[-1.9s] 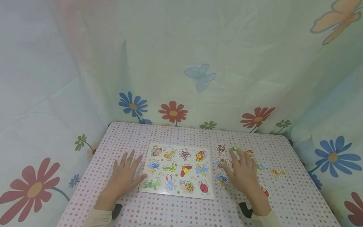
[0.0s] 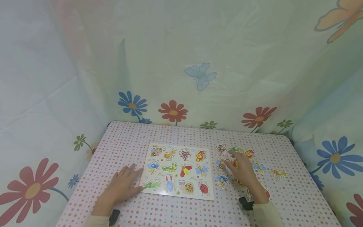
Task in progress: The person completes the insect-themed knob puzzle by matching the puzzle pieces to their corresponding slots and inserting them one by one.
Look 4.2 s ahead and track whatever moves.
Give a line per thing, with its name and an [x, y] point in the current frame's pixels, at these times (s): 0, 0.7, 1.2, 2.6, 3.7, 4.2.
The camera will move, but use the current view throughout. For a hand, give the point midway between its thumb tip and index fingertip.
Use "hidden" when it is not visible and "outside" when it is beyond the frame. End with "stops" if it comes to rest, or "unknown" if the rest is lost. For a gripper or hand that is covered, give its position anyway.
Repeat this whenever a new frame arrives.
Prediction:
right hand: [235, 156] [232, 159] [230, 161] [230, 163] [228, 163] [225, 161]

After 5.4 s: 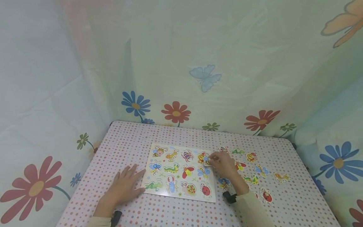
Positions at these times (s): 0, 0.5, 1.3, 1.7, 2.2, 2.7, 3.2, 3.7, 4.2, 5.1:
bee puzzle piece: [208, 160] [203, 159] [194, 158] [188, 157] [184, 156] [180, 155] [173, 153] [168, 153] [165, 152] [161, 151]
right hand: [217, 159] [212, 159] [202, 158] [198, 158] [193, 157] [189, 154] [183, 153] [177, 151] [174, 151] [171, 149]

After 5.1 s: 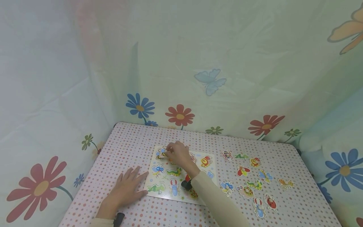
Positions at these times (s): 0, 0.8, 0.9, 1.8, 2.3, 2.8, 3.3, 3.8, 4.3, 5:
right hand: [174, 152] [171, 151] [171, 152] [169, 154] [169, 154] [169, 154] [169, 154] [172, 153] [178, 152] [188, 151]

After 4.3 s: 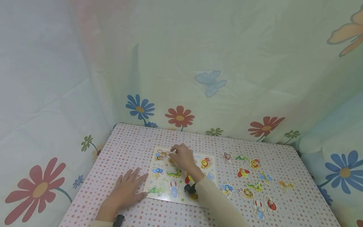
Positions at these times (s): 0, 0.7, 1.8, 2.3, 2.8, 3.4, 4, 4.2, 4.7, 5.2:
right hand: [177, 153] [188, 152] [207, 153] [218, 154] [226, 156] [236, 157] [248, 161] [253, 163] [262, 166] [276, 169]

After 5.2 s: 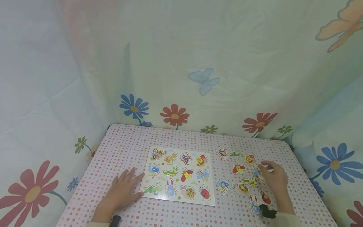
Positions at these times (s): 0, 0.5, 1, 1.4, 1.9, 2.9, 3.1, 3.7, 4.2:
orange ant puzzle piece: [280, 179] [280, 179] [280, 179] [280, 179] [282, 178] [281, 179] [280, 178] [275, 175] [265, 171]
right hand: [270, 164] [282, 169] [288, 175] [288, 177] [289, 178] [291, 179] [290, 179] [286, 175] [276, 170]

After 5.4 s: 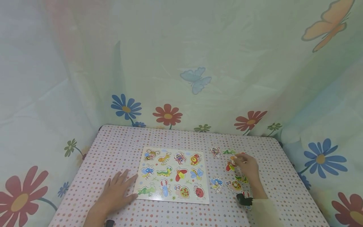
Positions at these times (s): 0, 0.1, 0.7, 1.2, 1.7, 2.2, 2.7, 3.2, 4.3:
orange ant puzzle piece: [236, 160] [234, 159] [222, 156] [212, 155] [202, 154] [193, 154] [183, 154] [173, 155] [165, 157]
right hand: [243, 157] [241, 156] [229, 155] [219, 153] [210, 152] [200, 152] [190, 152] [179, 153] [170, 156]

